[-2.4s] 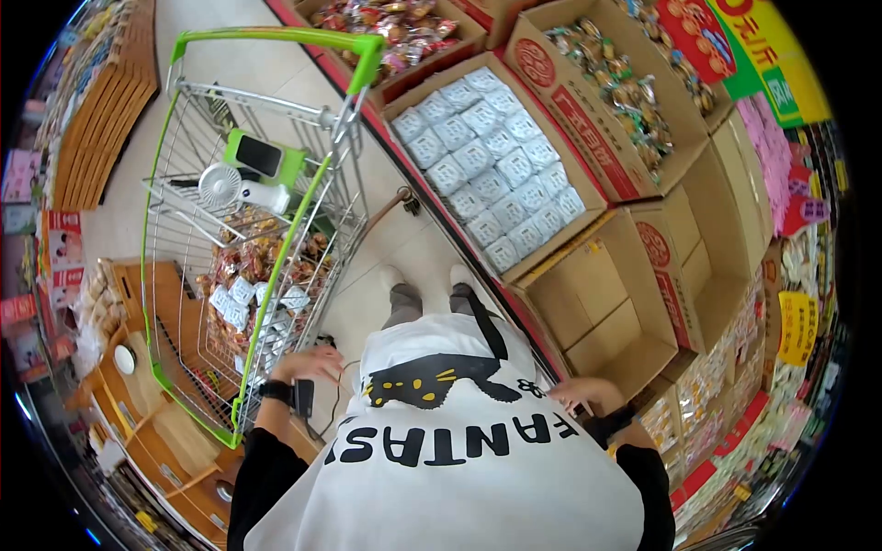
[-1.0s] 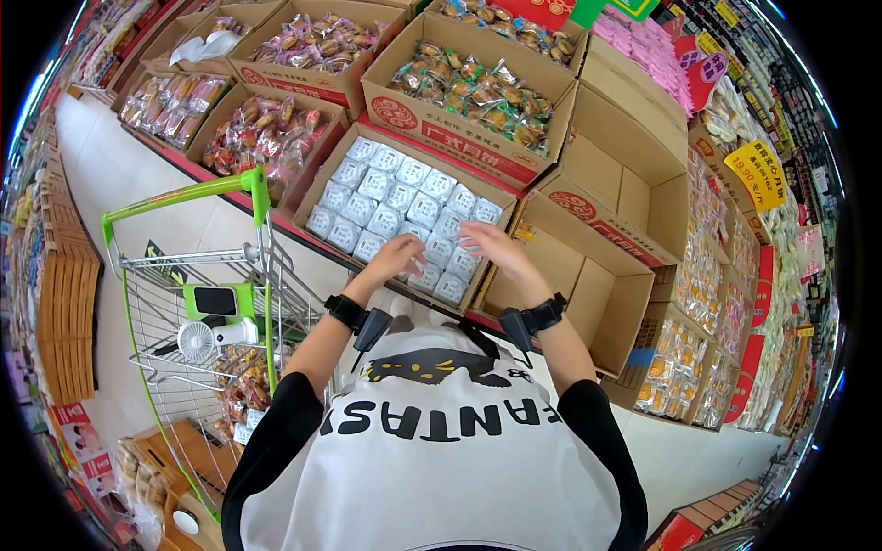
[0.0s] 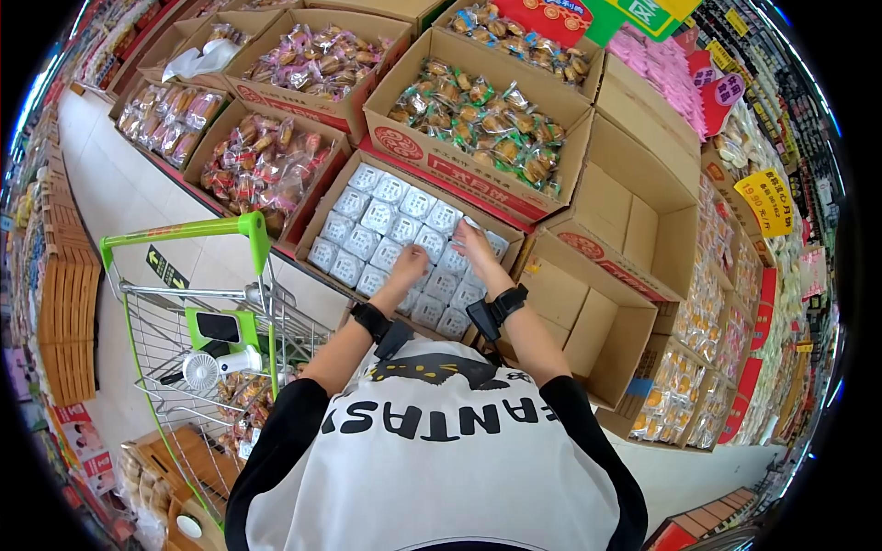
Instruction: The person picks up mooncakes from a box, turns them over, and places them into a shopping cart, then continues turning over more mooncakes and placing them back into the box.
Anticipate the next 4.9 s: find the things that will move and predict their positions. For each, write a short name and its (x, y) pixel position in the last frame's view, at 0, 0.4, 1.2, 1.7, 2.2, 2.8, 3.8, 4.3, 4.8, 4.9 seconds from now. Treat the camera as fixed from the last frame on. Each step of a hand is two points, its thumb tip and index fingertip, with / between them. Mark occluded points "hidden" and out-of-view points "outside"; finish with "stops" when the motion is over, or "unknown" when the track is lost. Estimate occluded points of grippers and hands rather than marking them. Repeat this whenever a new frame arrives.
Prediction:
white wrapped mooncake: (430, 244) (427, 244) (427, 247) (416, 265) (394, 268) (389, 281) (379, 301) (367, 347) (339, 376) (324, 388)
white wrapped mooncake: (442, 218) (442, 218) (446, 222) (440, 238) (423, 264) (407, 292) (383, 321) (359, 369) (312, 418) (295, 432)
left hand: (426, 252)/(426, 249) (428, 248)/(429, 247) (422, 251)/(431, 247) (395, 272)/(408, 271) (367, 285)/(381, 285) (360, 306)/(375, 305) (365, 347)/(372, 338) (352, 393)/(329, 377) (317, 437)/(297, 417) (302, 451)/(282, 432)
right hand: (462, 215)/(455, 220) (458, 214)/(451, 213) (452, 219)/(445, 215) (450, 234)/(447, 231) (424, 264)/(428, 244) (411, 274)/(400, 270) (380, 333)/(375, 299) (370, 385)/(350, 355) (326, 432)/(304, 399) (309, 445)/(287, 410)

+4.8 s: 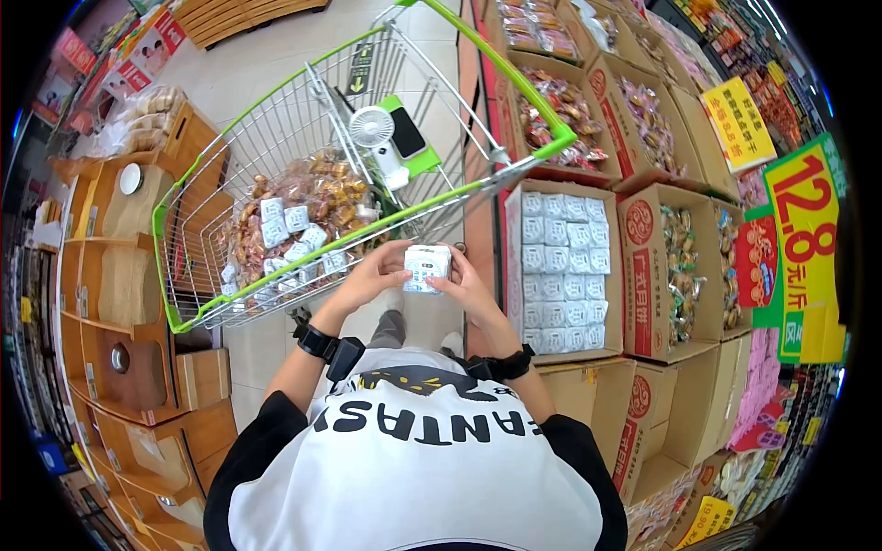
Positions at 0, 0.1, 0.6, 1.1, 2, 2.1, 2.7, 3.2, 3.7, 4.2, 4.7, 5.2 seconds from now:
white wrapped mooncake: (426, 269) (399, 257) (305, 236) (256, 246) hidden hidden hidden hidden hidden hidden hidden hidden
white wrapped mooncake: (434, 258) (408, 246) (318, 225) (266, 234) hidden hidden hidden hidden hidden hidden hidden hidden
left hand: (408, 271)/(412, 242) (382, 261)/(385, 232) (288, 238)/(294, 227) (245, 247)/(254, 243) (224, 262)/(229, 256) (245, 253)/(247, 246) (298, 236)/(289, 242) (385, 252)/(374, 255) (503, 308)/(494, 307) (549, 321)/(545, 317) (550, 294)/(556, 290) (545, 264)/(554, 252)
right hand: (427, 277)/(435, 242) (400, 266)/(412, 229) (309, 243)/(325, 201) (262, 236)/(275, 217) (255, 245)/(253, 235) (262, 239)/(266, 231) (305, 235)/(317, 232) (404, 257)/(418, 259) (517, 309)/(527, 316) (575, 323)/(578, 333) (580, 305)/(577, 306) (567, 280)/(563, 278)

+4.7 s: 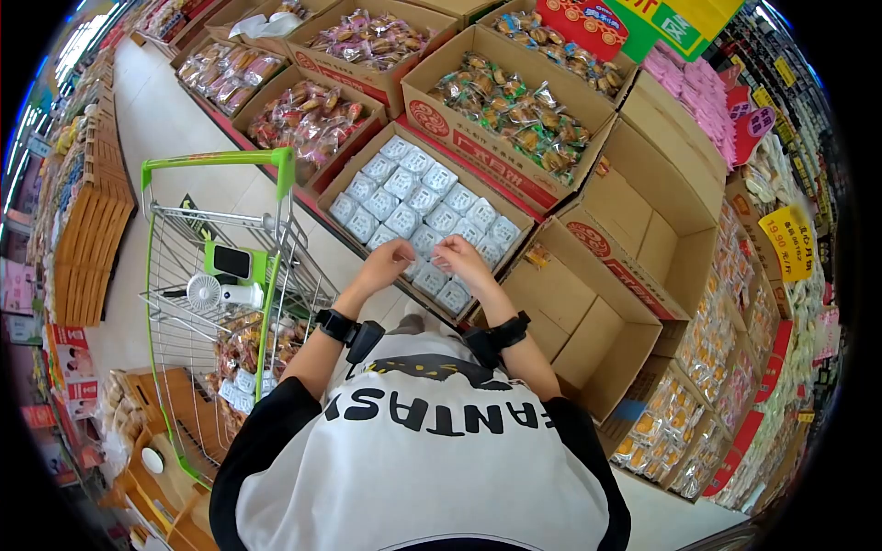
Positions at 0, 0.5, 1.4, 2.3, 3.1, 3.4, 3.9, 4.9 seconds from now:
white wrapped mooncake: (426, 240) (426, 240) (426, 240) (419, 226) (418, 224) (421, 227) (454, 211) (442, 240)
left hand: (409, 261)/(410, 253) (387, 241)/(385, 225) (393, 256)/(401, 246) (398, 262)/(405, 250) (398, 262)/(405, 253) (398, 262)/(404, 254) (399, 256)/(406, 245) (392, 259)/(407, 236)
right hand: (436, 244)/(438, 245) (418, 230)/(420, 229) (408, 221)/(405, 219) (409, 215)/(409, 209) (400, 228)/(406, 204) (407, 228)/(415, 212) (440, 211)/(439, 194) (429, 199)/(391, 212)

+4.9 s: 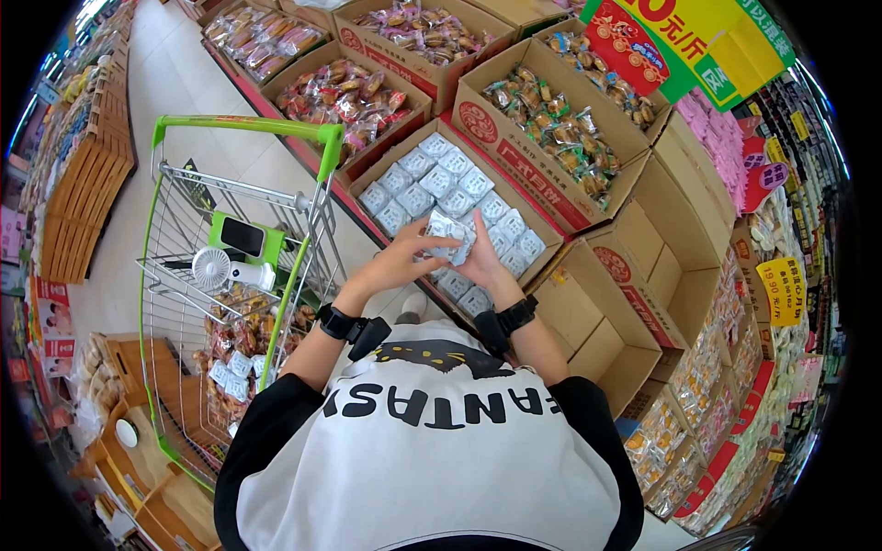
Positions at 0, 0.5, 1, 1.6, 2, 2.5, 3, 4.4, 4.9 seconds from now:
white wrapped mooncake: (444, 231) (433, 249) (402, 291) (369, 366) (323, 377) (241, 415) (231, 444) hidden hidden
white wrapped mooncake: (462, 244) (456, 256) (425, 288) (385, 356) (336, 367) (248, 408) (235, 437) hidden hidden
left hand: (442, 262)/(462, 240) (420, 257)/(422, 227) (391, 302)/(384, 281) (364, 382)/(345, 352) (318, 396)/(299, 364) (234, 423)/(226, 409) (223, 450)/(227, 443) (193, 384)/(195, 373) (254, 348)/(262, 337)
right hand: (480, 205)/(437, 212) (478, 217)/(425, 229) (433, 245)/(387, 271) (360, 323)/(343, 345) (308, 333)/(298, 345) (241, 409)/(247, 401) (229, 443)/(233, 425) (244, 359)/(240, 357) (317, 332)/(307, 331)

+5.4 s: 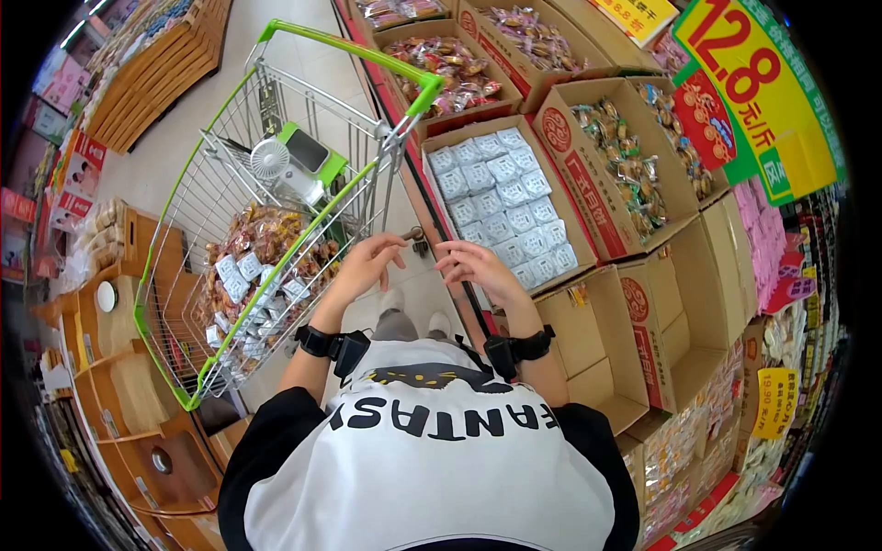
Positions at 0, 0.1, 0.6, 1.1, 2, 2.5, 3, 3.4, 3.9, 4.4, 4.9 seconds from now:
white wrapped mooncake: hidden hidden (499, 204) (499, 204) (499, 204) (499, 204) (512, 198) (510, 195) (474, 194) (459, 193) (461, 185)
white wrapped mooncake: hidden hidden (544, 213) (544, 213) (544, 213) (544, 213) (544, 213) (544, 213) (543, 212) (553, 228) (581, 198)
left hand: (394, 245)/(405, 243) (405, 244)/(416, 243) (460, 210)/(470, 212) (477, 201)/(484, 202) (501, 194)/(511, 184) (505, 207)/(526, 203) (504, 202)/(525, 198) (498, 203)/(520, 196) (469, 192)/(483, 192) (454, 192)/(467, 192) (457, 183)/(471, 182)
right hand: (454, 250)/(440, 246) (464, 251)/(450, 246) (510, 230)/(496, 224) (524, 210)/(510, 205) (533, 213)/(524, 211) (538, 198)/(540, 197) (526, 192)/(534, 186) (530, 189)/(535, 185) (536, 190)/(535, 186) (549, 204)/(547, 206) (599, 198)/(605, 199)

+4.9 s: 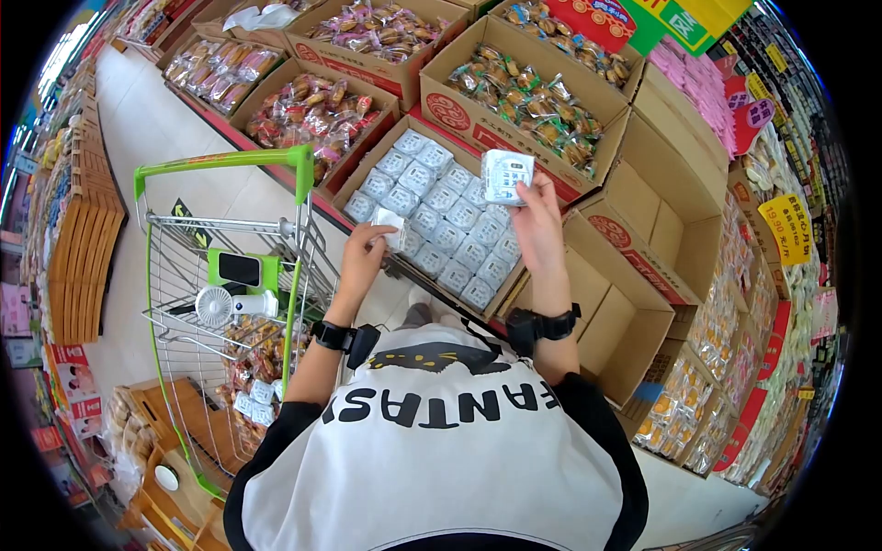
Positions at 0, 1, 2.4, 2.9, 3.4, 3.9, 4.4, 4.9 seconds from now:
white wrapped mooncake: (387, 227) (341, 231) (324, 376) (281, 424) (265, 456) (257, 467) (250, 464) (271, 452)
white wrapped mooncake: (507, 176) (408, 214) (354, 355) (289, 395) (261, 431) (259, 448) (245, 449) hidden
left hand: (381, 237)/(394, 228) (338, 253)/(338, 250) (357, 399)/(344, 398) (296, 441)/(261, 435) (272, 469)/(239, 465) (264, 477)/(236, 476) (260, 473)/(234, 475) (277, 462)/(253, 462)
right hand: (525, 182)/(532, 177) (412, 216)/(408, 196) (332, 367)/(325, 364) (272, 416)/(269, 403) (252, 448)/(256, 442) (243, 461)/(246, 448) (240, 461)/(239, 451) (265, 449)/(260, 438)

